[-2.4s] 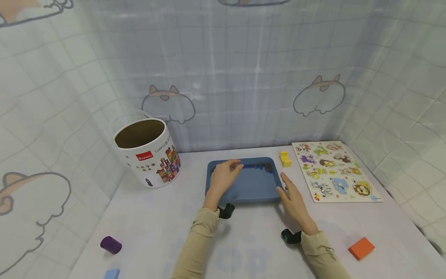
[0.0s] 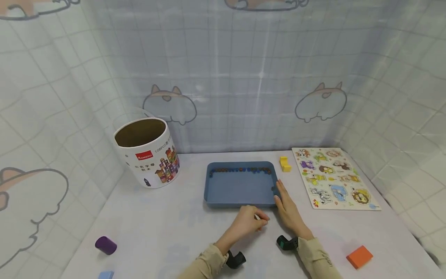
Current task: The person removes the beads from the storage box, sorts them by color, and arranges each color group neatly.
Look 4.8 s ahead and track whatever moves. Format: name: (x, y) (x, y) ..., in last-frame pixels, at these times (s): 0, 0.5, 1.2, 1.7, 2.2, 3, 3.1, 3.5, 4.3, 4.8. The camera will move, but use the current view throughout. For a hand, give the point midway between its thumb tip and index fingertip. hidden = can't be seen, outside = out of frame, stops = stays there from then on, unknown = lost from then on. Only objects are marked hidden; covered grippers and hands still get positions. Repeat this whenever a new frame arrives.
blue glass bead: (268, 220) (271, 233) (271, 233) (271, 233) (271, 233) (271, 233) (271, 233) (271, 233) (272, 219) (270, 219)
reddish-brown glass bead: hidden hidden hidden hidden (262, 213) (272, 243) stops
left hand: (263, 223) (265, 217) (269, 202) (266, 201) (258, 213) (268, 247) (268, 247) (265, 232) (267, 222) (268, 243)

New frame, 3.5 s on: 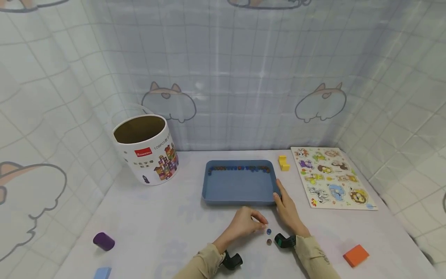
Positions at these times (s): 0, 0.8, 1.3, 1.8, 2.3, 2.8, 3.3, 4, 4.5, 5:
blue glass bead: (269, 231) (269, 217) stops
reddish-brown glass bead: (269, 242) (269, 242) (270, 240) (270, 230) (269, 232) stops
blue glass bead: hidden hidden hidden hidden hidden hidden hidden (258, 183) (262, 217) (263, 220)
left hand: (263, 230) (265, 220) (266, 241) (267, 234) (266, 230) (247, 169) (249, 171) (254, 184) (258, 220) (262, 208)

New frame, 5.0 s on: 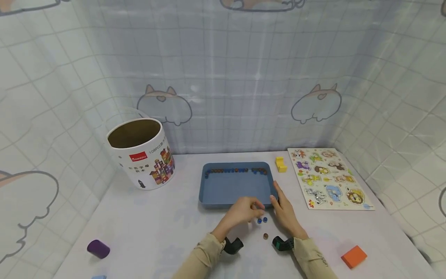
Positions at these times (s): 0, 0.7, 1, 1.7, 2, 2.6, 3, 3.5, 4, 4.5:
blue glass bead: hidden hidden hidden hidden (254, 175) (252, 218) (253, 221) stops
left hand: (258, 210) (250, 170) (250, 174) (253, 174) (250, 178) (249, 222) (249, 225) (252, 205) (255, 168) (258, 176)

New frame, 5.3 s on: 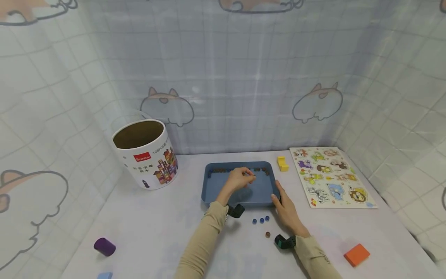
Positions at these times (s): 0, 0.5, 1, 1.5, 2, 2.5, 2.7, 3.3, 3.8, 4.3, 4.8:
blue glass bead: (254, 176) (246, 190) (251, 198) (250, 222) stops
reddish-brown glass bead: hidden hidden hidden hidden hidden hidden hidden hidden (263, 172) (261, 212) (261, 235)
left hand: (250, 179) (241, 193) (245, 203) (244, 225) (254, 174) (258, 174) (261, 176) (264, 177) (258, 170) (257, 216) (258, 239)

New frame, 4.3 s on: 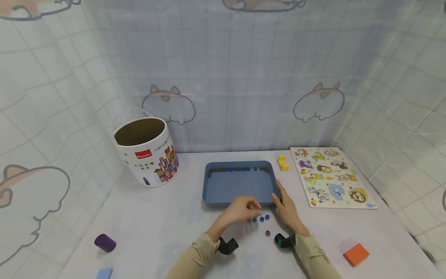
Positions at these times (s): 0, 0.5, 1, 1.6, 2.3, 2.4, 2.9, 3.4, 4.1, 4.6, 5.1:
reddish-brown glass bead: (261, 211) (261, 234) stops
reddish-brown glass bead: hidden hidden hidden hidden (272, 180) (271, 179) (259, 181) (251, 224) (256, 236) stops
left hand: (257, 214) (257, 238) (255, 176) (261, 174) (267, 179) (267, 178) (253, 183) (249, 228) (256, 201) (260, 173) (263, 174)

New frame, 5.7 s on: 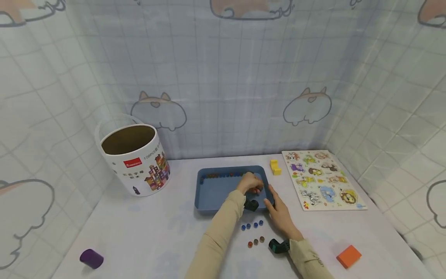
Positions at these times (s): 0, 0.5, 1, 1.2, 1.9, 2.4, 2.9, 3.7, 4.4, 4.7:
reddish-brown glass bead: hidden (255, 196) (248, 247) (248, 252) (246, 245) stops
dark glass bead: hidden hidden hidden hidden (258, 174) (258, 174) hidden hidden (241, 207) (239, 239)
left hand: (257, 188) (252, 197) (245, 250) (245, 256) (243, 247) (246, 190) (248, 172) (257, 183) (238, 210) (235, 244)

